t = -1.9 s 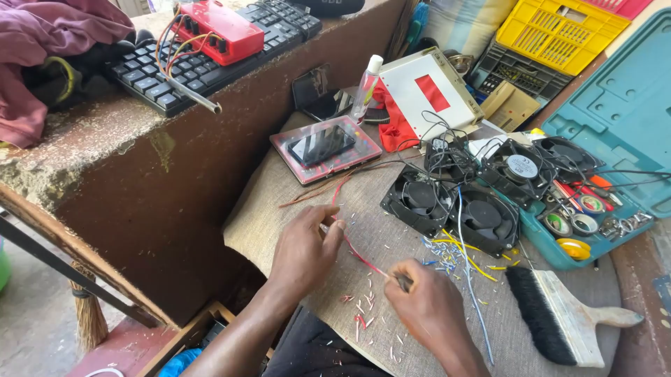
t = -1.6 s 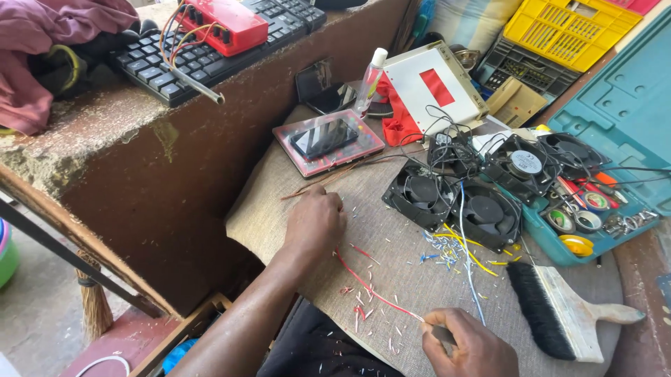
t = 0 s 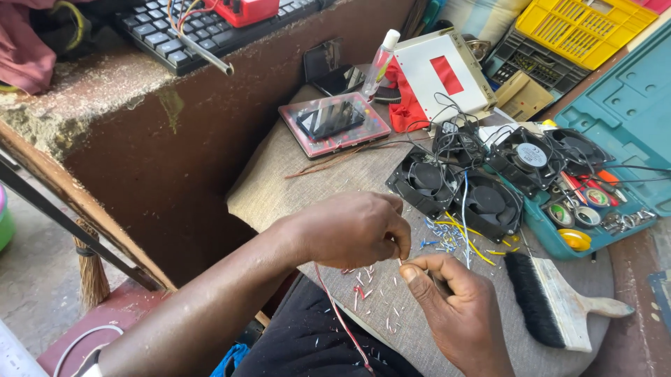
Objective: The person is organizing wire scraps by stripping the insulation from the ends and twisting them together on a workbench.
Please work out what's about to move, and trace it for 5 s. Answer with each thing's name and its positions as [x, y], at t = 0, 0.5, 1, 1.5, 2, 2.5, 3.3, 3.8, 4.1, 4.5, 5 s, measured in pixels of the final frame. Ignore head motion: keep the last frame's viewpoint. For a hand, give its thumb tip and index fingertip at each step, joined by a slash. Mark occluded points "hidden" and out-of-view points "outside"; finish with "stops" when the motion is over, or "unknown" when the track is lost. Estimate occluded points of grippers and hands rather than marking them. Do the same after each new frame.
red and white wire: [322, 283] [317, 286] [313, 286] [310, 291] [309, 284] [308, 282] [306, 279] [306, 281] [306, 282] [305, 285] [302, 277]
flat metal cutter blade: [425, 273] [413, 278] [387, 263] [384, 261] [376, 257] [377, 258] [372, 258] [375, 263] [379, 269] [382, 297] [387, 271]
left hand: [394, 251]/[401, 262] [366, 249]/[376, 261] [368, 254]/[373, 261] [366, 248]/[369, 253] [366, 249]/[369, 255] [368, 245]/[371, 253] [360, 238]/[366, 252] [356, 234]/[366, 253] [357, 236]/[367, 252] stops
right hand: [405, 277]/[407, 281] [423, 284]/[404, 273] [395, 264]/[390, 262] [389, 257]/[384, 255] [381, 255]/[378, 253] [384, 260]/[379, 256] [384, 255]/[376, 256] [386, 261]/[376, 261] [388, 268]/[378, 267] [394, 292]/[382, 293] [401, 270]/[389, 272]

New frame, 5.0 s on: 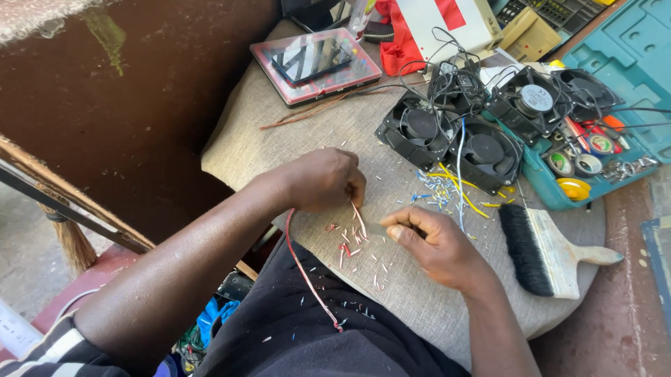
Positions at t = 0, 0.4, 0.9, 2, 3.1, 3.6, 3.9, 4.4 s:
red and white wire: [288, 237] [288, 238] [290, 238] [302, 238] [301, 232] stops
flat metal cutter blade: [380, 228] [363, 206] [357, 202] [367, 204] [368, 202] [370, 208] [377, 225] [376, 207]
left hand: [352, 194]/[360, 209] [350, 192]/[361, 201] [350, 192]/[363, 189] stops
right hand: [395, 228]/[382, 230] [377, 203]/[368, 204] [369, 195]/[360, 197] [375, 199]/[365, 198] [378, 196]/[369, 195] [380, 200]/[367, 201] [390, 216]/[375, 216] [387, 207]/[376, 205]

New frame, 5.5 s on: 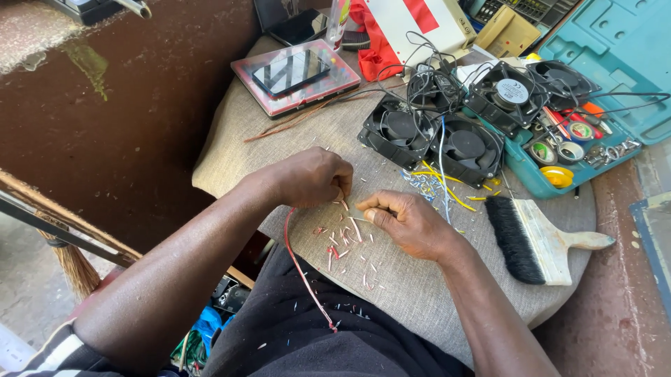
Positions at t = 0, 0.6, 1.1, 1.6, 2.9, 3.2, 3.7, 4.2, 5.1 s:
red and white wire: [287, 235] [286, 233] [284, 236] [286, 235] [285, 236] [284, 243] [283, 283] [277, 272] [276, 270]
flat metal cutter blade: [358, 213] [360, 214] [361, 229] [366, 249] [377, 234] [383, 224] stops
left hand: [339, 194]/[344, 195] [340, 195]/[344, 195] [339, 193]/[344, 195] [331, 192]/[341, 197] [328, 195]/[340, 200] [333, 198]/[343, 203] [345, 213]/[347, 218] [371, 252]/[366, 260] [381, 244]/[390, 237]
right hand: [369, 208]/[356, 211] [372, 214]/[360, 213] [375, 225]/[362, 226] [377, 253]/[368, 246] [387, 244]/[378, 233] [391, 234]/[387, 221] [386, 240]/[388, 229] [403, 238]/[388, 234] [394, 241]/[381, 250]

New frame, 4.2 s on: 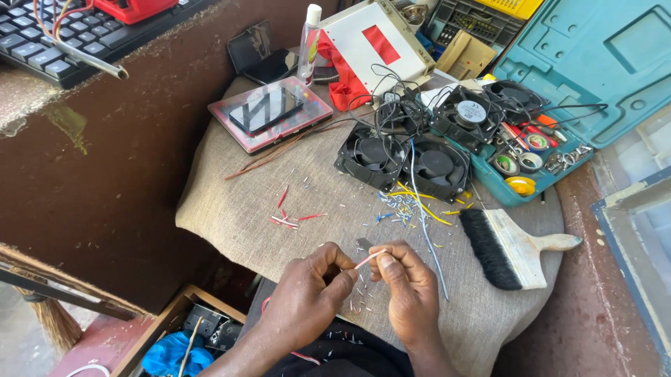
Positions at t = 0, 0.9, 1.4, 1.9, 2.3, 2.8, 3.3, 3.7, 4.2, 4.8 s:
left hand: [354, 275]/[350, 283] [363, 266]/[370, 258] [353, 265]/[356, 263] [347, 265]/[353, 264] [345, 268]/[352, 265] [344, 270]/[354, 268] [352, 277]/[358, 280] [353, 273]/[354, 276] [354, 282]/[356, 286] [360, 276]/[360, 278]
right hand: [384, 258]/[370, 256] [375, 262]/[364, 272] [373, 263]/[362, 266] [367, 264]/[363, 258] [366, 264]/[363, 256] [366, 267]/[362, 264] [377, 268]/[368, 267] [369, 271]/[368, 271] [372, 272]/[373, 288] [377, 271]/[371, 275]

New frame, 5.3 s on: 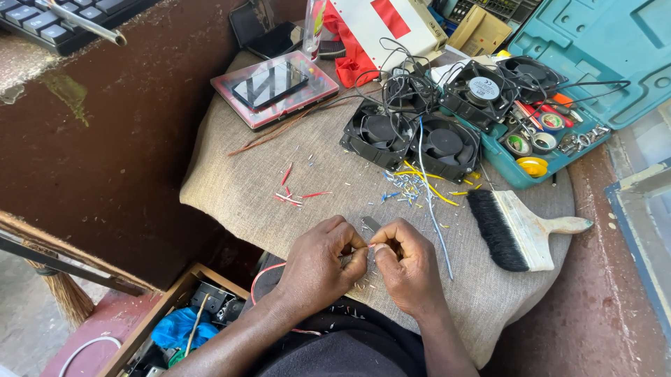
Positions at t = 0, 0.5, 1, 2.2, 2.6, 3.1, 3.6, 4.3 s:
flat metal cutter blade: [371, 224] [371, 225] [369, 226] [375, 235] [403, 239] [378, 233] [371, 235] [371, 236]
left hand: [361, 252]/[357, 253] [357, 263]/[357, 263] [362, 259]/[358, 263] [360, 227]/[365, 235] [365, 226]/[369, 231] [367, 229]/[368, 239] [370, 232]/[372, 242] [369, 234]/[377, 238]
right hand: [381, 248]/[374, 250] [379, 259]/[372, 262] [377, 258]/[372, 262] [383, 244]/[391, 249] [395, 243]/[398, 242] [377, 247]/[381, 225] [374, 251]/[379, 230] [378, 247]/[382, 227]

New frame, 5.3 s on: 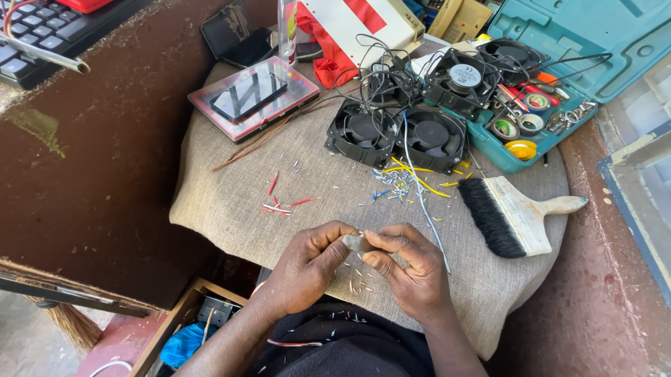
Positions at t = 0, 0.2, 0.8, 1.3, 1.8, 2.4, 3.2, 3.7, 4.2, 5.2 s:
red and white wire: [258, 288] [258, 288] [260, 287] [279, 342] [276, 342] [278, 343] [258, 296] stops
flat metal cutter blade: [358, 243] [358, 245] [364, 254] [358, 260] [377, 254] [360, 262] [362, 251] [378, 234] [368, 244] [422, 208]
left hand: [354, 239]/[363, 250] [354, 241]/[364, 249] [356, 248]/[365, 256] [357, 253]/[366, 264] [358, 253]/[367, 265] [358, 257]/[367, 268] [364, 247]/[367, 249] [365, 248]/[370, 230] [367, 241]/[363, 257] [357, 238]/[364, 235]
right hand: [365, 256]/[365, 233] [366, 256]/[367, 233] [367, 265]/[375, 268] [374, 263]/[364, 288] [391, 260]/[380, 283] [375, 268]/[369, 296] [377, 261]/[364, 287] [389, 249]/[372, 270] [380, 257]/[365, 282] [424, 227]/[407, 245]

